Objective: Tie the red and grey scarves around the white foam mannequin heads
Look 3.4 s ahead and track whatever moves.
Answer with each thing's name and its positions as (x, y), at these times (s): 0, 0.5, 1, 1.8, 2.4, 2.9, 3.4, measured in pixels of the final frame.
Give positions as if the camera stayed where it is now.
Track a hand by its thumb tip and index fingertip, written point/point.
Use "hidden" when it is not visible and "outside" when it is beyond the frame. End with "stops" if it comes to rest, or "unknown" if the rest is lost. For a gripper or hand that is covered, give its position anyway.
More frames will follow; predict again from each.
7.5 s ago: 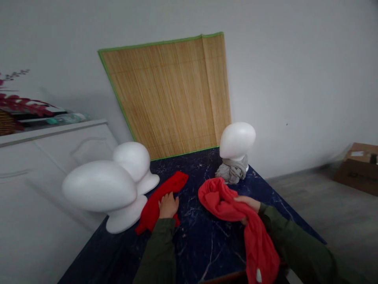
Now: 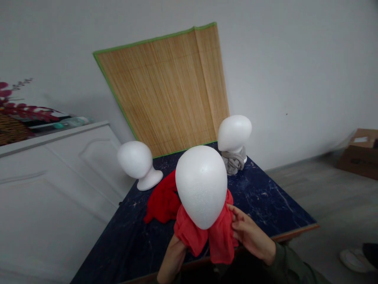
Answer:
coral pink scarf: (210, 235) (217, 232) (208, 242) (204, 239) (209, 230) (212, 217) (254, 187)
white foam mannequin head: (201, 188) (201, 188) (201, 188) (201, 188) (201, 188) (201, 180) (258, 155)
left hand: (190, 237)/(188, 218) (200, 230)/(188, 211) (191, 256)/(199, 232) (209, 250)/(215, 232) (197, 234)/(203, 230) (204, 226)/(195, 205) (249, 191)/(239, 171)
right hand: (232, 226)/(226, 206) (231, 218)/(224, 214) (220, 235)/(223, 216) (217, 231)/(215, 211) (229, 228)/(228, 226) (231, 209)/(227, 198) (268, 187)/(268, 178)

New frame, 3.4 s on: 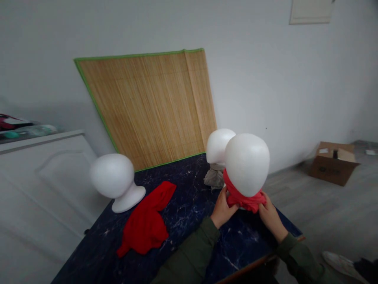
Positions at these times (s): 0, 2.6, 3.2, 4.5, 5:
coral pink scarf: (244, 200) hidden hidden (238, 194) (238, 194)
bright red scarf: (146, 222) (146, 222) (150, 216) (182, 231) (181, 230)
white foam mannequin head: (246, 168) hidden hidden (236, 166) (236, 166)
left hand: (239, 205)/(229, 185) (218, 213)/(217, 200) (152, 208)/(139, 205) (163, 202)/(169, 199) (152, 204)/(149, 200)

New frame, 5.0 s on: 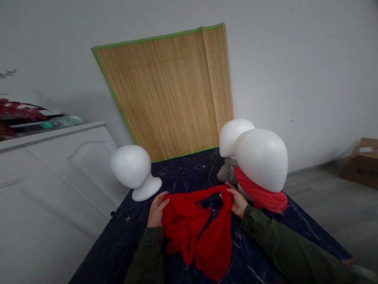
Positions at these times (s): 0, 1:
left hand: (169, 198)/(166, 192) (160, 201)/(150, 193)

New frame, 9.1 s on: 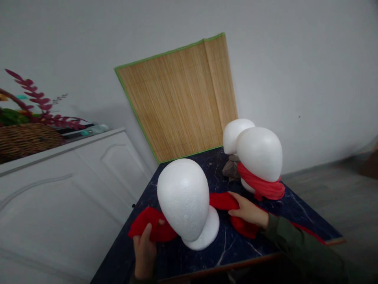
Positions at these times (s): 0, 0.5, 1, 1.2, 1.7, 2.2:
bright red scarf: (220, 203) (210, 244) (213, 241) (213, 244) (215, 244) (219, 243)
right hand: (230, 213)/(227, 192) (225, 270)/(215, 225) (222, 253)/(221, 257) (225, 259)/(224, 256) (225, 278)/(228, 278) (228, 243)/(230, 251)

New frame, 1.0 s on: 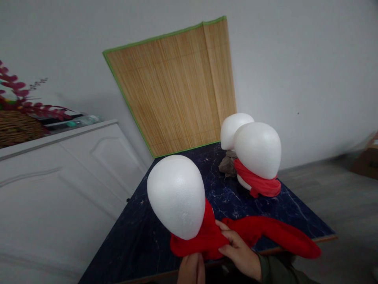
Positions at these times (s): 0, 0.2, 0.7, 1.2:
left hand: (201, 256)/(206, 252) (200, 250)/(204, 257) (213, 242)/(209, 227) unknown
right hand: (215, 250)/(214, 254) (218, 257)/(217, 253) (218, 276)/(221, 275) (222, 241)/(224, 248)

